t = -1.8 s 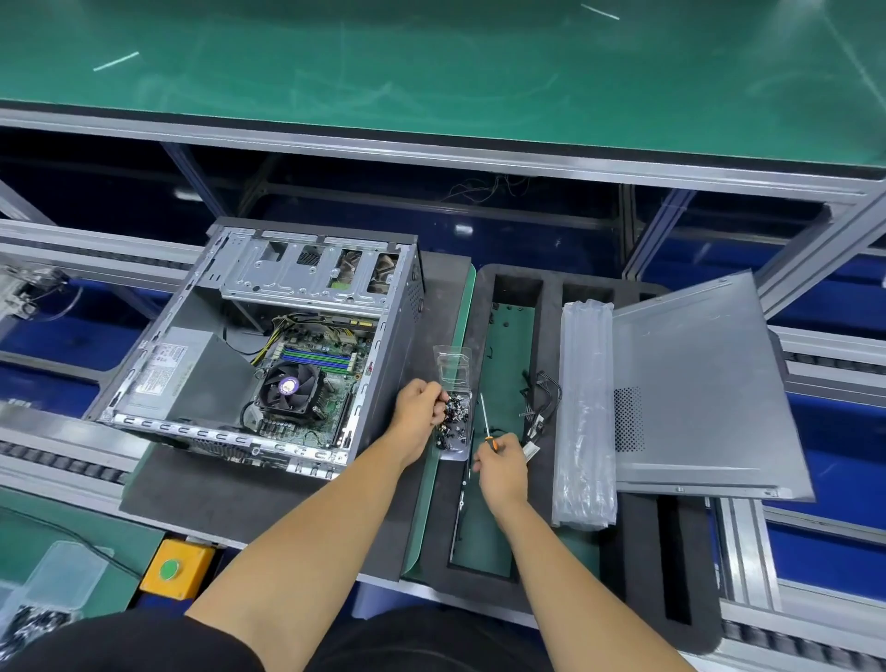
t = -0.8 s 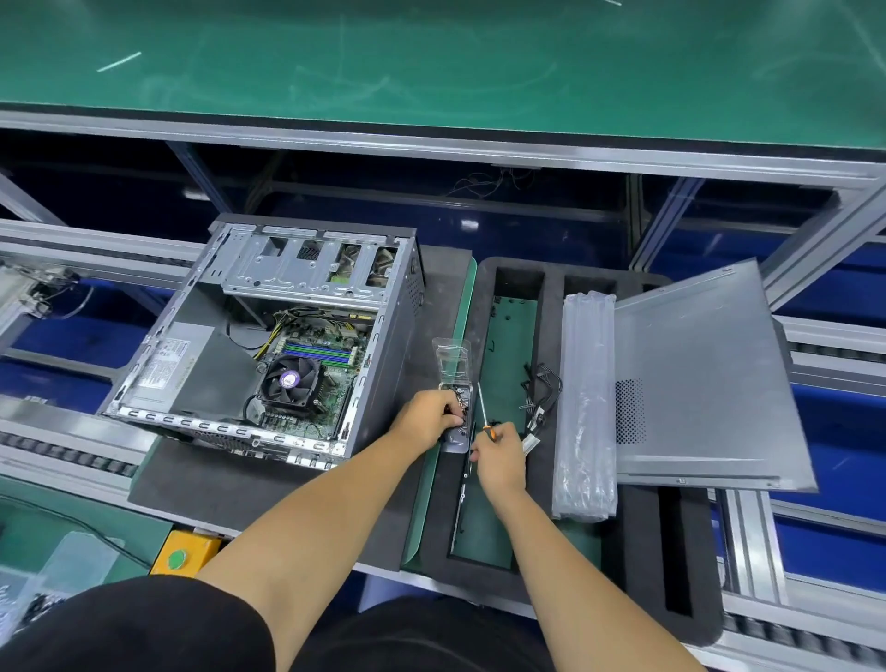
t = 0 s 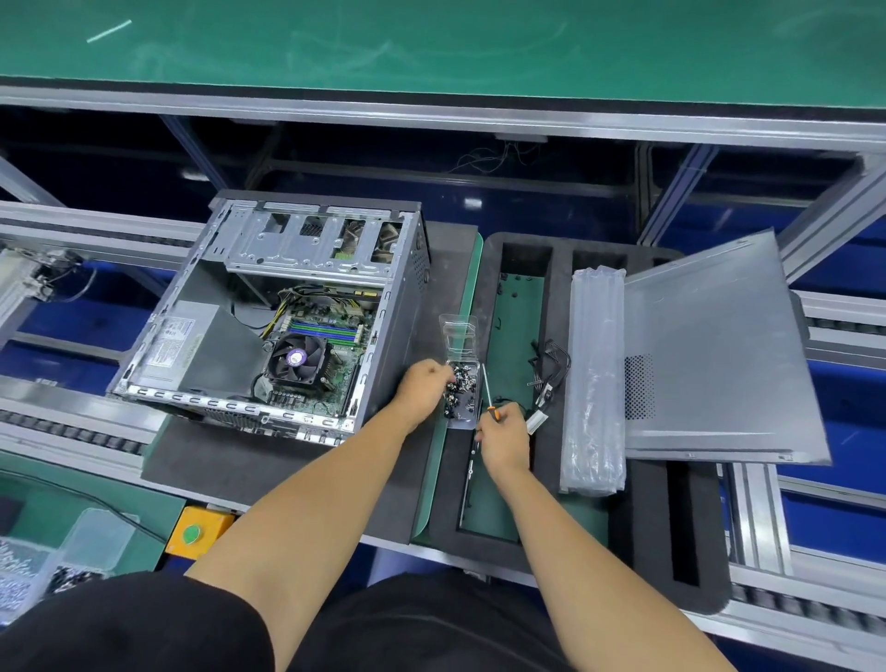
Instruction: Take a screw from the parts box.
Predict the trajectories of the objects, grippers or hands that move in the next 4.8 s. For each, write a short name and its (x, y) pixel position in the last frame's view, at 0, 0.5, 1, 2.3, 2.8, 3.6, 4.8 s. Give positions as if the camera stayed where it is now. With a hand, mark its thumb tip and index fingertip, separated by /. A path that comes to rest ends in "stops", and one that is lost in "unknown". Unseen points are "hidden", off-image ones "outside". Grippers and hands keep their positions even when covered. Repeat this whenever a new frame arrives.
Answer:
left hand: (447, 375)/(448, 385) (447, 414)/(444, 411) (458, 413)/(455, 405) (464, 392)/(464, 388) (464, 392)/(464, 388) (467, 386)/(459, 386) (463, 388)/(463, 379)

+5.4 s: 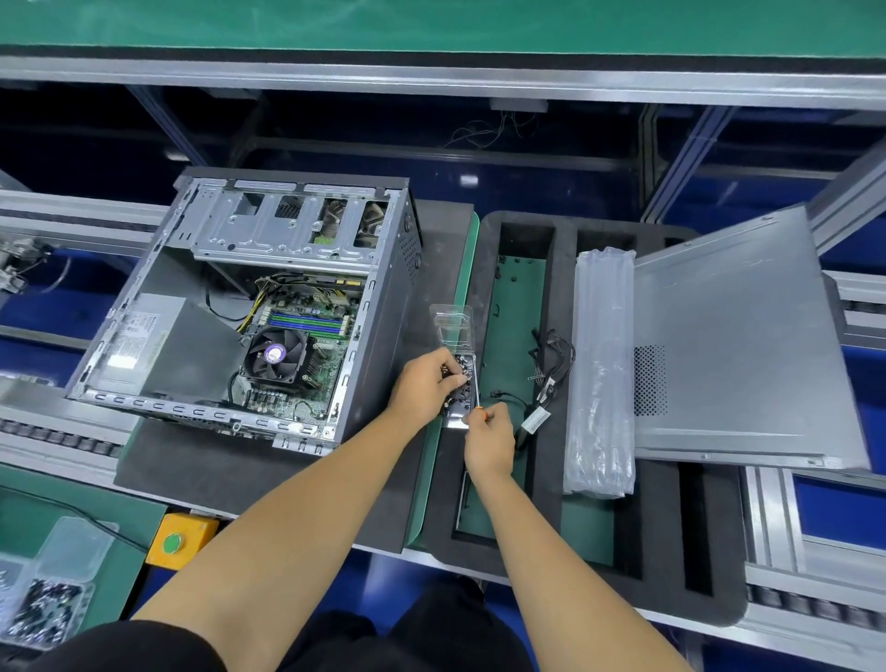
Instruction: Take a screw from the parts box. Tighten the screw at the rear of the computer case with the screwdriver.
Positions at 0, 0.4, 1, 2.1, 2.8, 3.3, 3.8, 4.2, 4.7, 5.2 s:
orange and black screwdriver: (479, 407) (479, 407) (480, 408) (480, 407) (481, 409) (480, 408) (489, 413) (492, 420) (457, 438) (198, 509)
left hand: (460, 379)/(453, 379) (455, 385)/(447, 376) (452, 367)/(449, 371) (427, 373)/(426, 373) (447, 403)/(440, 401) (450, 402)/(444, 402) (438, 377)/(432, 392) (438, 385)/(442, 388) (429, 395)/(423, 415) (182, 421)/(168, 443)
right hand: (479, 417)/(479, 425) (479, 416)/(478, 425) (478, 418)/(478, 426) (478, 416)/(477, 425) (479, 416)/(478, 424) (479, 415)/(477, 424) (487, 418)/(487, 428) (490, 426)/(489, 436) (454, 451)/(450, 458) (201, 514)/(190, 529)

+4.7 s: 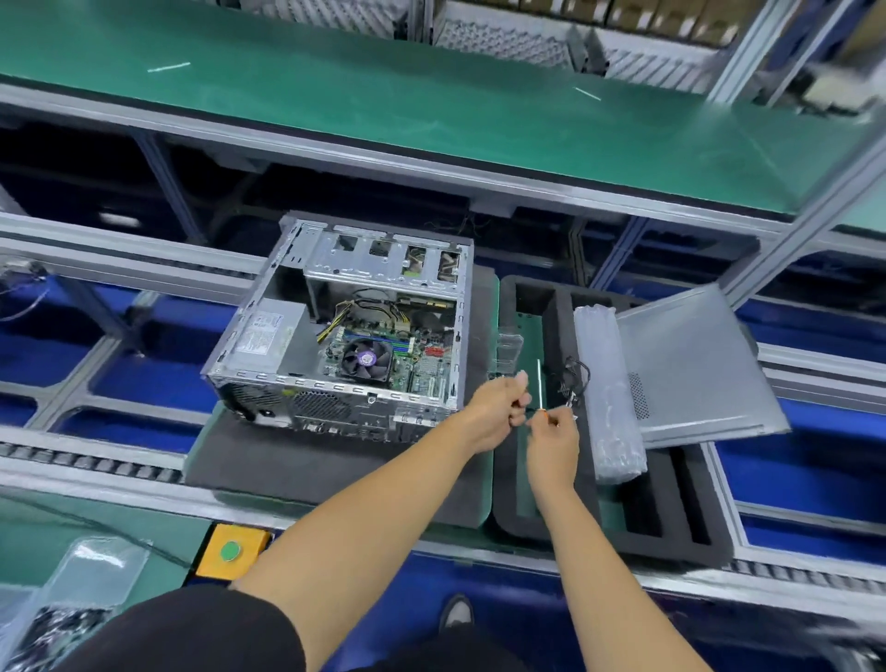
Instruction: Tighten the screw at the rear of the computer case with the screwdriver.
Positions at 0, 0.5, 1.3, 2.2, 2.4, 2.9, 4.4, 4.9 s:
orange and black screwdriver: (543, 412) (373, 449) (254, 475) (269, 470) (277, 476) (281, 481) (265, 452) (266, 451)
small metal screw: hidden (361, 396) (229, 430) (233, 437) (245, 436) (253, 429) (271, 394) (270, 394)
left hand: (522, 379)/(522, 391) (356, 381)/(347, 397) (228, 416)/(215, 431) (237, 426)/(222, 439) (247, 425)/(231, 438) (241, 408)/(264, 431) (277, 392)/(295, 402) (271, 391)/(293, 401)
right hand: (541, 421)/(536, 429) (370, 457)/(368, 465) (257, 481)/(258, 485) (273, 472)/(277, 473) (280, 479)/(285, 481) (282, 491)/(280, 496) (262, 454)/(261, 461) (265, 454)/(266, 454)

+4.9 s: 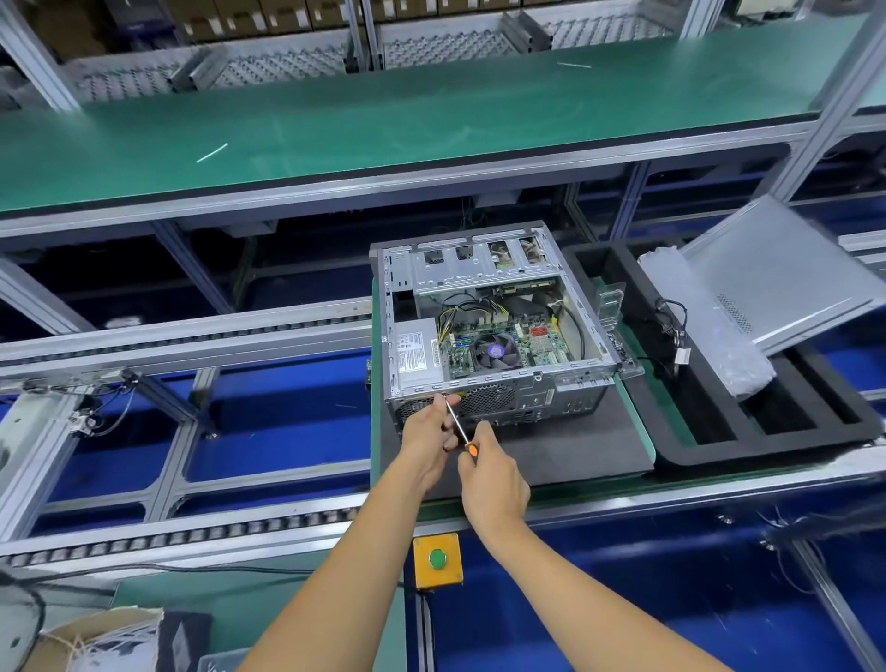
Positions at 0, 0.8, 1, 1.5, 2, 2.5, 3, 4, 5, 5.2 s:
left hand: (438, 400)/(458, 404) (440, 400)/(460, 405) (438, 401)/(459, 404) (441, 400)/(458, 403) (441, 401)/(460, 405) (440, 402)/(459, 404) (442, 397)/(459, 400) (444, 397)/(466, 399) (409, 287)/(398, 304) (423, 306)/(405, 329)
right hand: (468, 451)/(475, 449) (465, 453)/(471, 457) (464, 452)/(469, 459) (465, 454)/(472, 457) (468, 452)/(474, 459) (465, 456)/(471, 462) (460, 460)/(469, 466) (458, 452)/(465, 463) (456, 469)/(463, 475) (459, 467)/(452, 476)

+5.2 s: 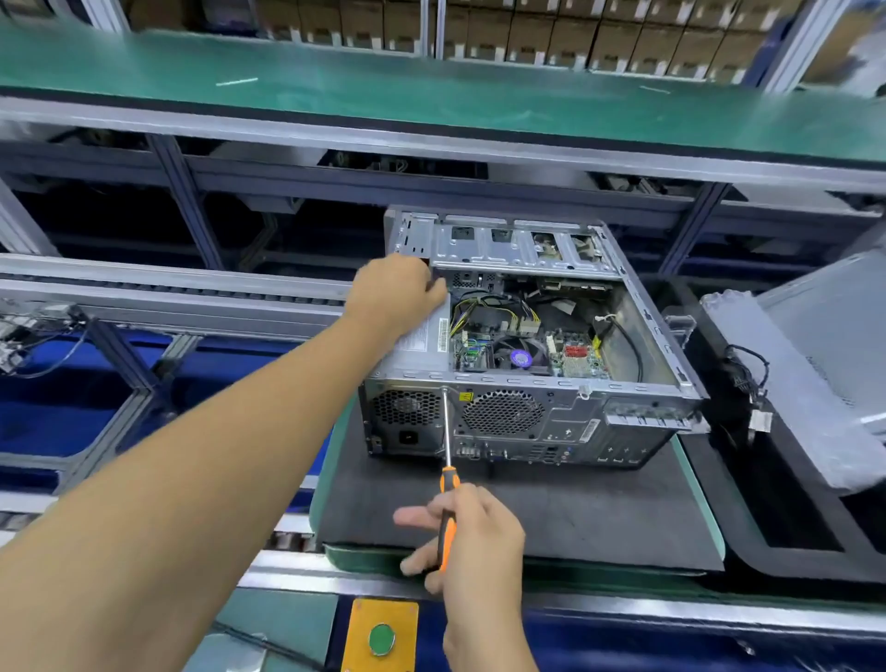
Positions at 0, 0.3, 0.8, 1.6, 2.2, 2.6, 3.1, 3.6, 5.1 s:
left hand: (438, 274)/(409, 300) (429, 273)/(405, 298) (445, 271)/(410, 298) (465, 285)/(409, 296) stops
right hand: (446, 502)/(432, 514) (426, 522)/(451, 521) (452, 503)/(457, 523) (442, 494)/(443, 509) (438, 501)/(445, 518) (430, 511)/(444, 512) (446, 504)/(437, 516) (445, 491)/(450, 510) (425, 503)/(437, 501)

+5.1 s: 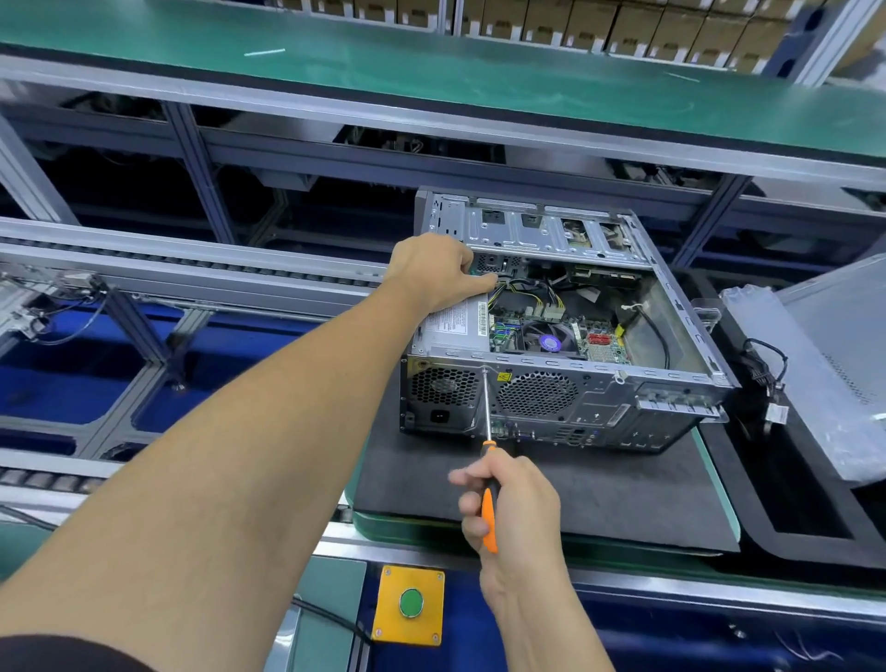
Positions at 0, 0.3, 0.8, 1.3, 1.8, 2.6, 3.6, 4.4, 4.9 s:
right hand: (467, 476)/(479, 475) (468, 469)/(468, 478) (475, 471)/(460, 481) (479, 478)/(475, 489) (482, 463)/(483, 480) (493, 473)/(495, 486) (478, 485)/(496, 487) (485, 481)/(479, 491) (486, 486)/(482, 493)

